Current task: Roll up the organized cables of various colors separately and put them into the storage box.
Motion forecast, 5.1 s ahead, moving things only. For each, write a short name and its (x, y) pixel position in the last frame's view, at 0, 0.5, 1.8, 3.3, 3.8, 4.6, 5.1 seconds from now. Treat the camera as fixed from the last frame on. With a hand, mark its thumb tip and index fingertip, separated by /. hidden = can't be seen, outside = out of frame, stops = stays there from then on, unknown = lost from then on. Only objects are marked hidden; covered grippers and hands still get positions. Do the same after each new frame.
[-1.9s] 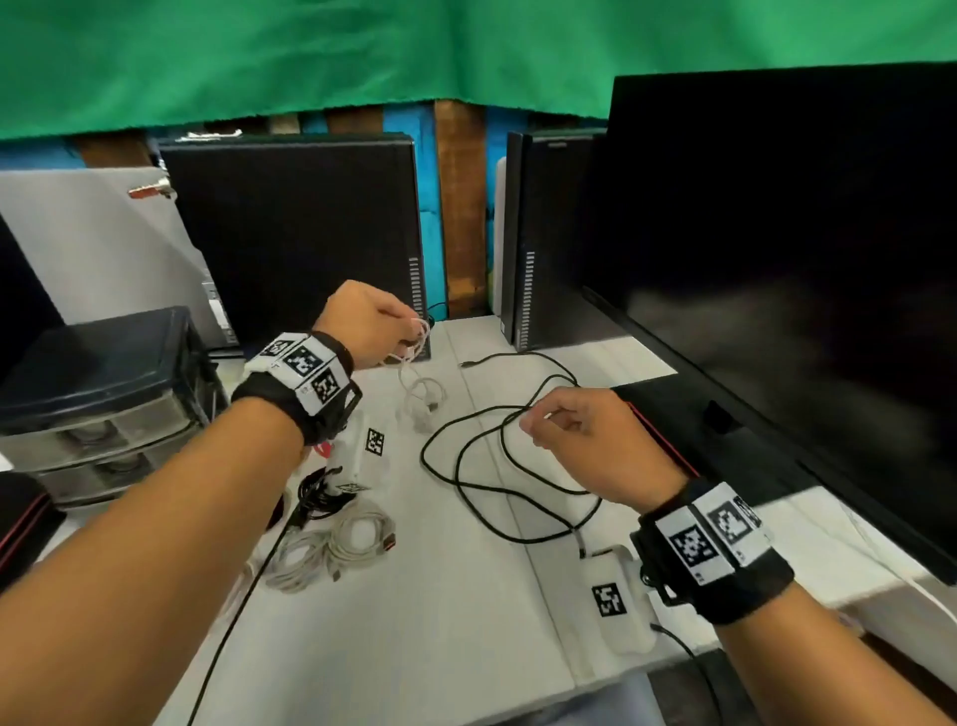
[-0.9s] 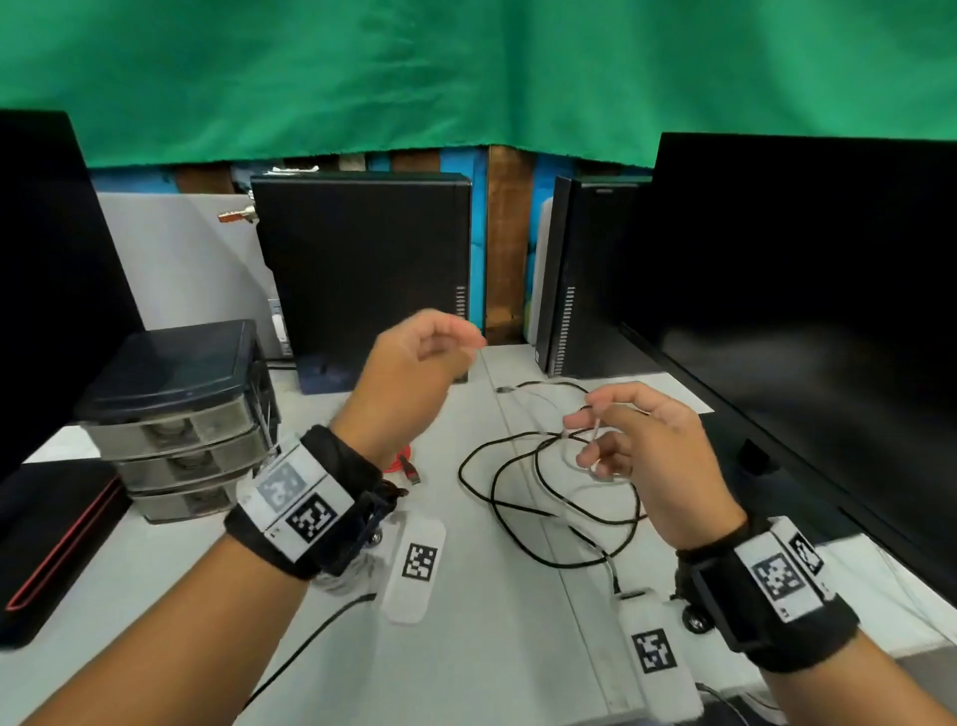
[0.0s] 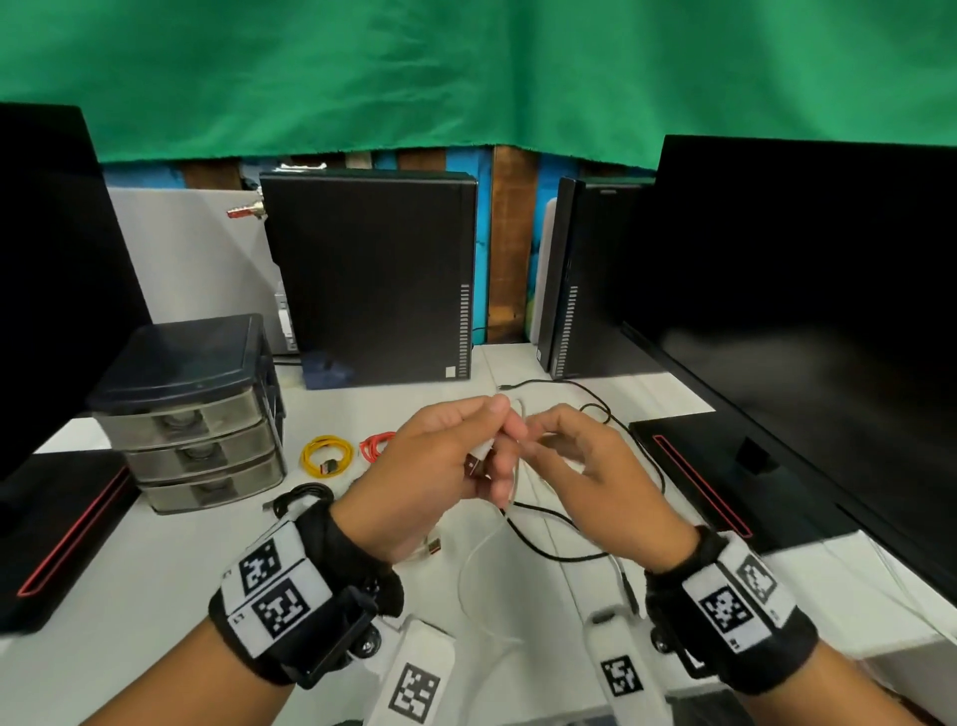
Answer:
white USB cable: (501, 524) (584, 521) hidden (552, 539) (504, 498) (515, 499) (445, 409)
right hand: (525, 444)/(518, 444) (560, 409)/(548, 398) unknown

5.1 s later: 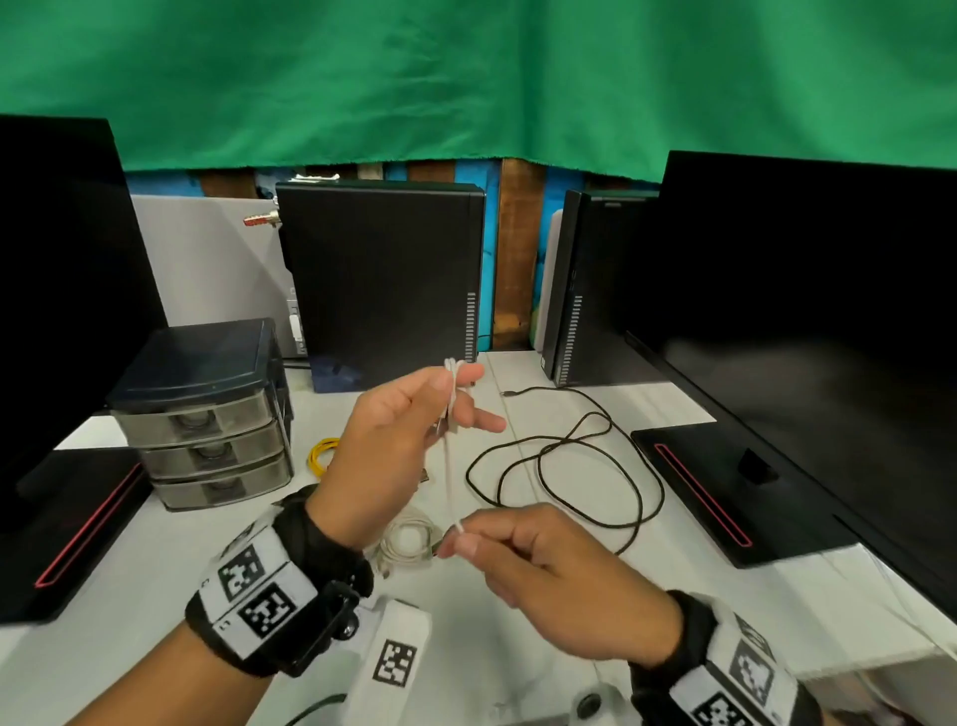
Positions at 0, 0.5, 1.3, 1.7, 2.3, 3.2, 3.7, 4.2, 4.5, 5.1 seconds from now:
white USB cable: (450, 412) (501, 442) (516, 467) (448, 413) (506, 452) (529, 428) (540, 417) (517, 451) (514, 461) (533, 445)
left hand: (446, 373)/(482, 404) (495, 410)/(549, 454) (506, 445)/(519, 506) (435, 368)/(475, 403) (486, 404)/(505, 486) (440, 394)/(513, 422) (480, 431)/(488, 416) (492, 435)/(494, 412) (526, 474)/(542, 426) (549, 499)/(569, 479)
right hand: (465, 531)/(456, 563) (565, 431)/(541, 435) (576, 420)/(566, 427) (452, 536)/(424, 516) (502, 470)/(508, 429) (552, 429)/(544, 431) (561, 422)/(549, 425) (534, 454)/(524, 459) (529, 455)/(520, 467) (542, 450)/(537, 474)

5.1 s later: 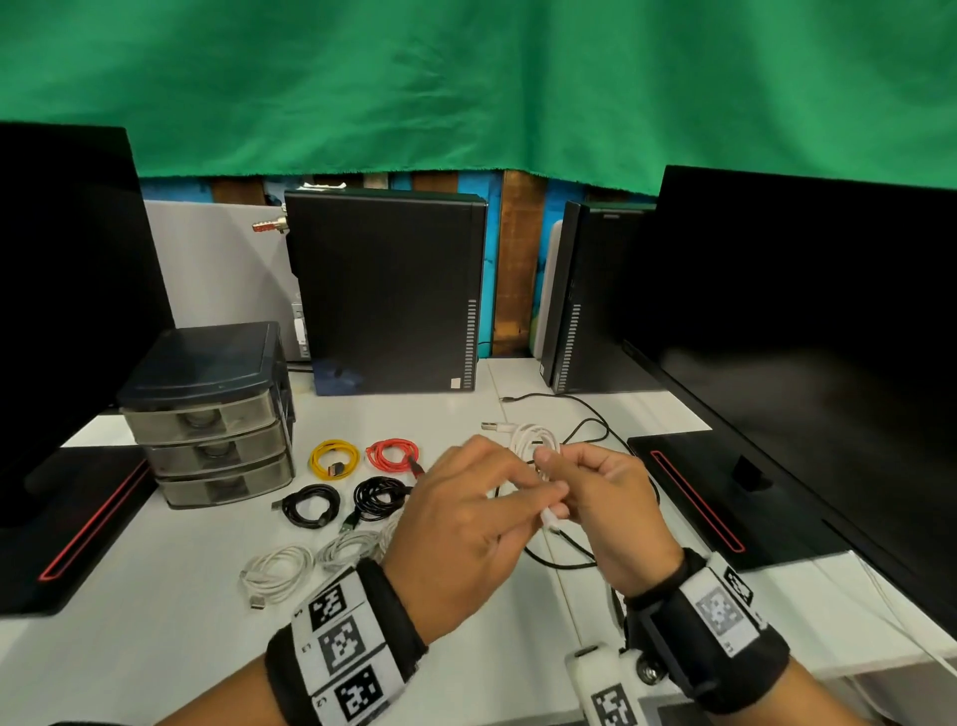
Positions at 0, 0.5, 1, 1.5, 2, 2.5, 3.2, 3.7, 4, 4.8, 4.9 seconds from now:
white USB cable: (531, 446) (529, 455) (511, 466) (522, 461) (504, 479) (513, 467) (500, 482) (516, 483) (514, 482) (471, 503) (463, 493)
left hand: (545, 498)/(565, 479) (515, 420)/(540, 408) (507, 416)/(533, 413) (513, 424)/(541, 440) (477, 406)/(496, 398) (480, 467)/(512, 472) (505, 461)/(510, 435) (514, 479)/(530, 445) (507, 466)/(523, 441) (493, 486)/(502, 463) (465, 452)/(463, 415)
right hand: (539, 452)/(535, 475) (536, 453)/(526, 429) (521, 477)/(520, 428) (539, 452)/(542, 436) (518, 468)/(513, 457) (536, 448)/(532, 435) (515, 472)/(538, 474) (544, 443)/(548, 473) (544, 444)/(545, 466) (489, 490)/(497, 486) (480, 478)/(486, 474)

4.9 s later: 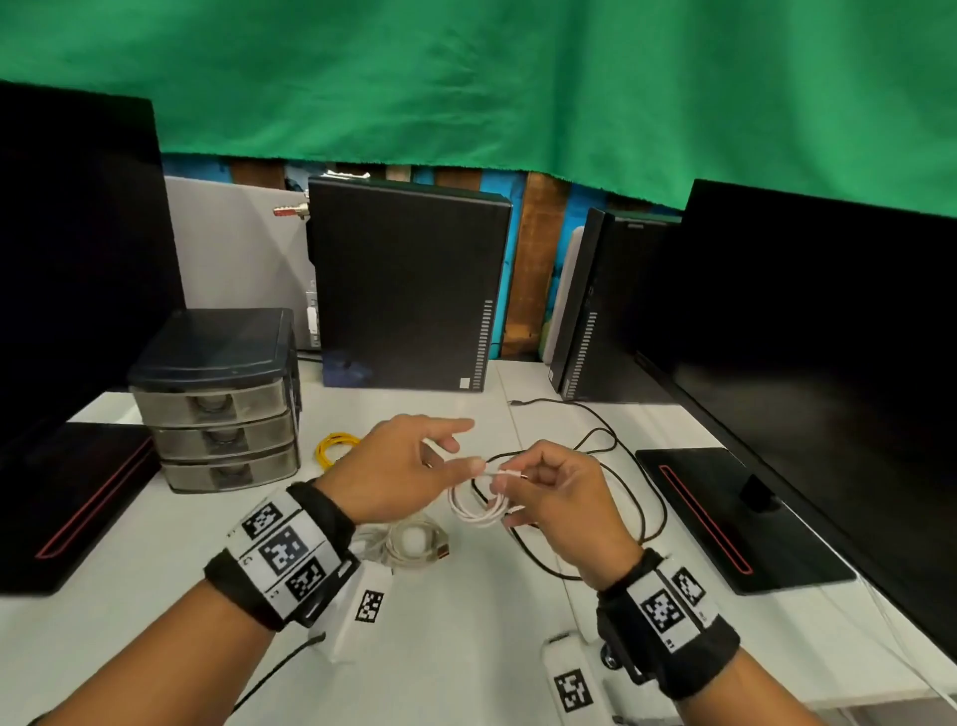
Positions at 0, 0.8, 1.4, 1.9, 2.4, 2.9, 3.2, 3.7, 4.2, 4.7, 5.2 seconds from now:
white USB cable: (480, 498) (459, 447) stops
long black cable: (598, 454) (598, 454) (593, 488) (617, 466) (635, 523) (603, 540) (633, 520) (652, 490) (604, 563) (582, 548) (618, 530)
left hand: (486, 456)/(483, 418) (419, 378)/(425, 368) (532, 524)/(541, 531) (579, 523)/(585, 555) (500, 368)/(523, 406) (520, 438)/(536, 481) (542, 411)/(582, 466) (493, 380)/(536, 417) (481, 370)/(526, 401) (490, 376)/(521, 429) (539, 414)/(608, 444)
right hand: (497, 484)/(504, 480) (507, 423)/(511, 430) (592, 577)/(607, 578) (575, 497)/(567, 490) (560, 440)/(532, 423) (541, 494)/(536, 528) (607, 431)/(572, 418) (513, 508)/(477, 492) (547, 494)/(531, 516) (504, 538)/(492, 544) (624, 420)/(596, 428)

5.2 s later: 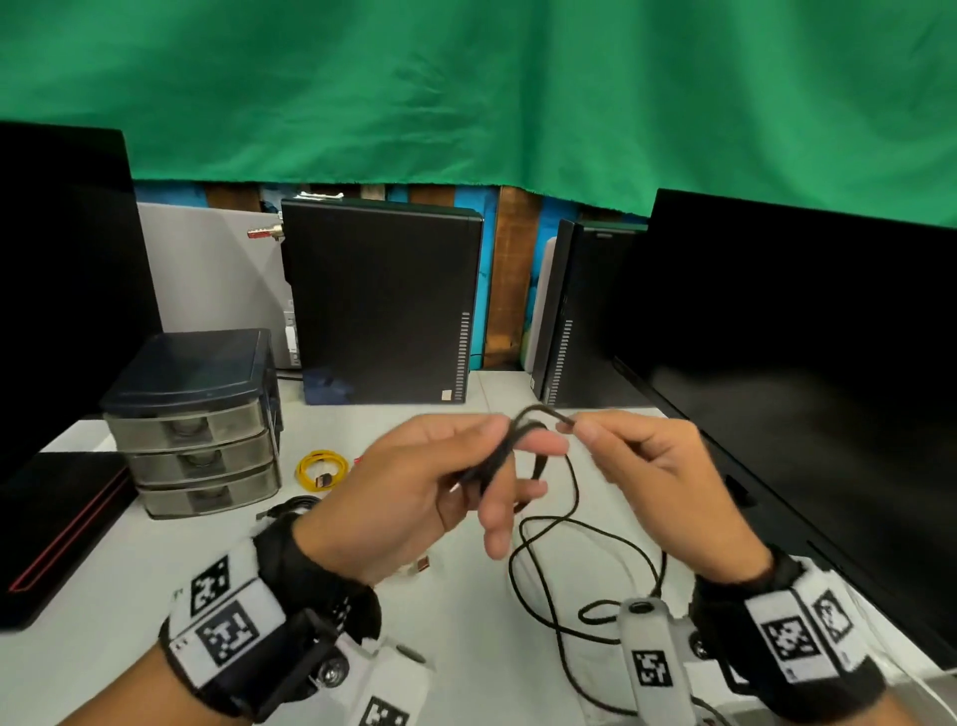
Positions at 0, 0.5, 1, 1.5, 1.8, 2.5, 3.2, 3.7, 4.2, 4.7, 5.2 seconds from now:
long black cable: (546, 531) (492, 581) (533, 566) (604, 425) (583, 244) (616, 112) (652, 135) (534, 154) (567, 105) (589, 402) (509, 451)
left hand: (495, 424)/(563, 450) (467, 409)/(475, 453) (466, 399)/(459, 413) (506, 402)/(455, 421) (476, 141)/(470, 198) (364, 225)/(365, 278) (249, 229)/(269, 263) (270, 242)/(295, 276) (278, 252)/(302, 288) (346, 296)/(358, 337) (406, 309)/(418, 348)
right hand: (582, 425)/(556, 435) (485, 539)/(475, 556) (556, 468)/(551, 479) (598, 351)/(600, 354) (619, 287)/(626, 302) (752, 65)/(766, 66) (830, 139)/(859, 136) (673, 165)/(677, 182) outside (607, 214)/(605, 178) (480, 339)/(481, 327)

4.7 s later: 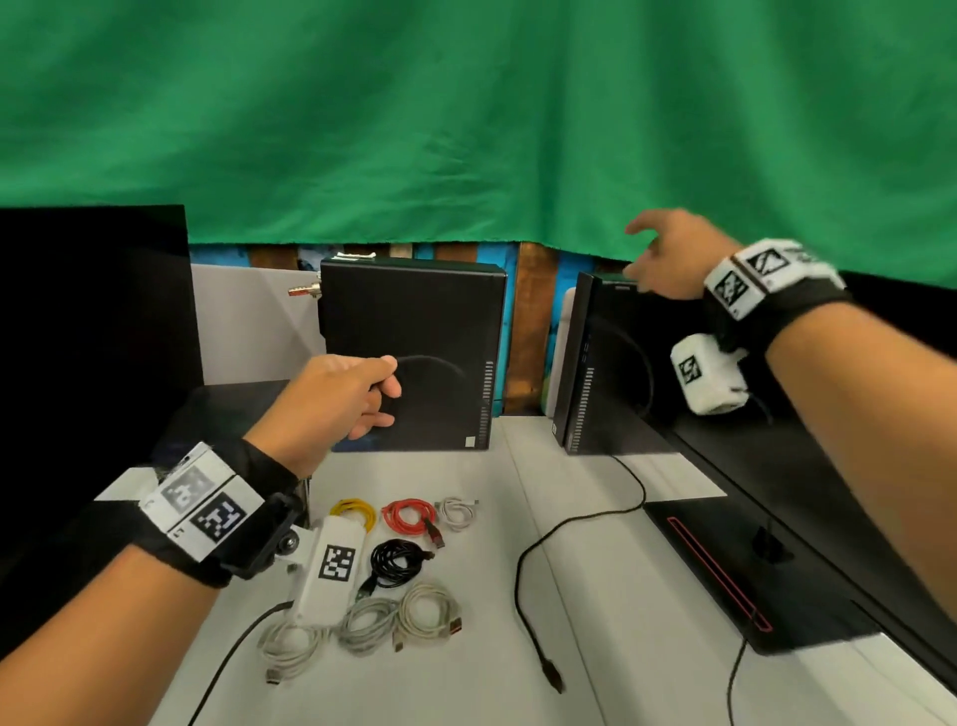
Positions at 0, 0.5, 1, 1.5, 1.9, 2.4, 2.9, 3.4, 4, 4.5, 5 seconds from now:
long black cable: (621, 457) (544, 507) (491, 514) (580, 507) (597, 339) (552, 240) (523, 292) (592, 219) (655, 229) (630, 355) (569, 461)
left hand: (387, 355)/(397, 394) (444, 368)/(456, 406) (446, 357)/(487, 366) (540, 479)/(505, 512) (394, 375)/(415, 431) (238, 238)/(304, 347) (217, 211)/(280, 269) (330, 278)/(371, 319) (365, 308)/(403, 349) (366, 325)/(402, 362) (376, 341)/(410, 381)
right hand: (628, 274)/(624, 240) (513, 396)/(514, 384) (492, 520)/(476, 533) (576, 435)/(578, 432) (661, 347)/(680, 354) (678, 254)/(705, 258) (662, 264)/(686, 277) (709, 6)/(733, 36) outside/(714, 2) (694, 250)/(683, 260) (663, 323)/(668, 349)

